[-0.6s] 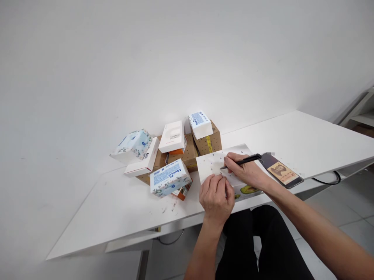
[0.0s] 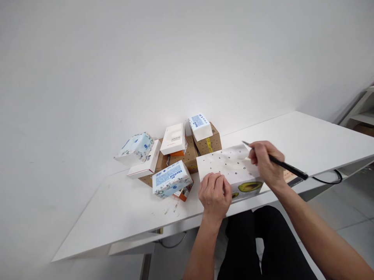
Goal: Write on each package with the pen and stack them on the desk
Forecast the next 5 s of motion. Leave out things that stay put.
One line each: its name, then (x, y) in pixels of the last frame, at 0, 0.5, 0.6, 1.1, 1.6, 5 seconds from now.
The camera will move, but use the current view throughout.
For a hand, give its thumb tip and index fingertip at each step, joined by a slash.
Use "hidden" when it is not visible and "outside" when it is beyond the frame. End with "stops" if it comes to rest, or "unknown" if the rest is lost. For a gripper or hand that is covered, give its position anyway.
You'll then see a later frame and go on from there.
smartphone with illustrated case: (291, 177) (291, 177) (291, 177) (279, 171) (308, 197) (262, 210)
left hand: (223, 180)/(226, 177) (218, 173)/(221, 173) stops
right hand: (255, 143)/(249, 148) (257, 173)/(250, 171) (255, 173)/(249, 172) (273, 176)/(277, 171) (311, 192)/(285, 185) (258, 188)/(233, 185)

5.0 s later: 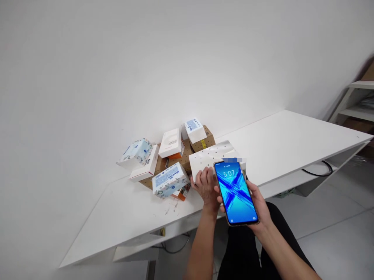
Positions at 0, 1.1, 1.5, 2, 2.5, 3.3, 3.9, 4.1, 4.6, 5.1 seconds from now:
smartphone with illustrated case: (236, 192) (266, 163) (267, 166) stops
white avocado-print box: (212, 161) (212, 161) (212, 161) (213, 170) (243, 148) (250, 129) (243, 128) stops
blue floral tissue pack: (171, 180) (171, 180) (171, 180) (171, 180) (171, 180) (171, 180) (171, 180) (171, 180) (168, 181) (195, 171)
right hand: (243, 180)/(222, 179) (260, 165)/(261, 157) (252, 163)/(252, 151) (233, 175)/(229, 160) (268, 169)/(279, 154) (262, 138)/(266, 127) (257, 134)/(262, 120) (237, 140)/(236, 130) (185, 184)/(174, 174) (214, 178)/(205, 168)

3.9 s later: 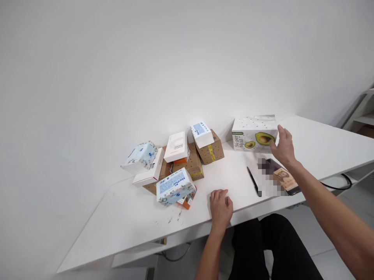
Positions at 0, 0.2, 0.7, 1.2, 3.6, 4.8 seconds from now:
black pen: (253, 180) (253, 180) (253, 180) (253, 180) (264, 181) (265, 182)
blue floral tissue pack: (175, 187) (175, 187) (174, 187) (204, 179) hidden (222, 187)
right hand: (270, 140)/(277, 125) (249, 146)/(248, 136) (191, 192)/(180, 180) (223, 187)/(215, 176) (257, 176)/(254, 174) (259, 175)/(255, 174)

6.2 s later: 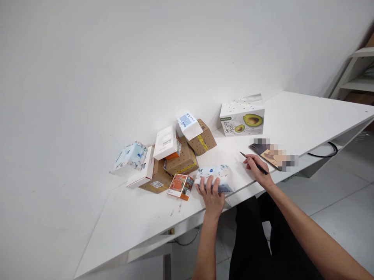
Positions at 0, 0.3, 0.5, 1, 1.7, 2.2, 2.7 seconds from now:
black pen: (255, 163) (255, 164) (259, 163) (239, 150) (221, 153) (222, 152) (238, 155)
left hand: (218, 190)/(217, 179) (224, 188)/(199, 176) (225, 187)/(199, 173) (225, 183)/(221, 174) (224, 182)/(220, 173) (224, 182)/(221, 174) (221, 182)/(219, 175)
right hand: (248, 158)/(245, 157) (246, 160)/(246, 157) (247, 159)/(249, 159) (223, 151)/(221, 152) (210, 159)/(213, 164) (211, 158)/(214, 163) (236, 162)/(240, 161)

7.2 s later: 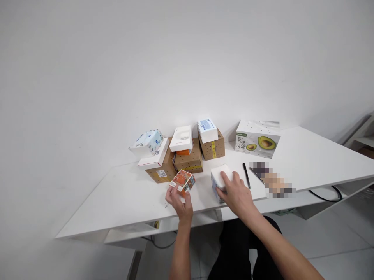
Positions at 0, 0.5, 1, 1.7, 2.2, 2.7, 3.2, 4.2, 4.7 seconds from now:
black pen: (247, 176) (247, 176) (247, 176) (240, 173) (242, 172) (243, 170) (249, 167) (245, 175) (245, 175)
blue floral tissue pack: (222, 181) (267, 126) (264, 121) stops
small orange printed box: (182, 183) (182, 182) (198, 181) (223, 180) (218, 180) (221, 175) (221, 175) (224, 170) (226, 170)
left hand: (187, 192)/(179, 184) (187, 189)/(175, 180) (201, 191)/(192, 179) (221, 191)/(207, 172) (219, 192)/(204, 173) (218, 185)/(205, 171) (216, 183)/(206, 172) (229, 182)/(215, 168) (229, 183)/(214, 170)
right hand: (220, 186)/(221, 173) (277, 125)/(282, 122) (261, 152)/(258, 152) (239, 178)/(242, 172) (241, 177)/(241, 172) (244, 174)/(243, 176) (243, 171)/(244, 171) (239, 174)/(236, 170) (239, 174)/(235, 169)

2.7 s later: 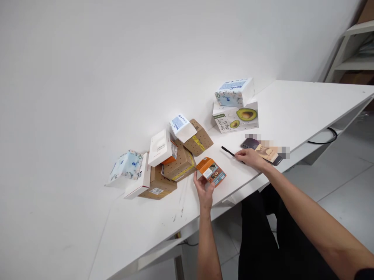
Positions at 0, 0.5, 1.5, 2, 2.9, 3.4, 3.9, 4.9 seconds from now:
black pen: (233, 155) (235, 151) (234, 162) stops
left hand: (212, 182)/(196, 171) (211, 180)/(198, 171) (223, 173)/(205, 165) (223, 173)/(203, 168) (202, 166)/(201, 159) (218, 176)/(205, 164) (217, 175)/(200, 165) (207, 174)/(211, 173)
right hand: (236, 157)/(236, 160) (232, 156)/(234, 155) (229, 162)/(225, 158) stops

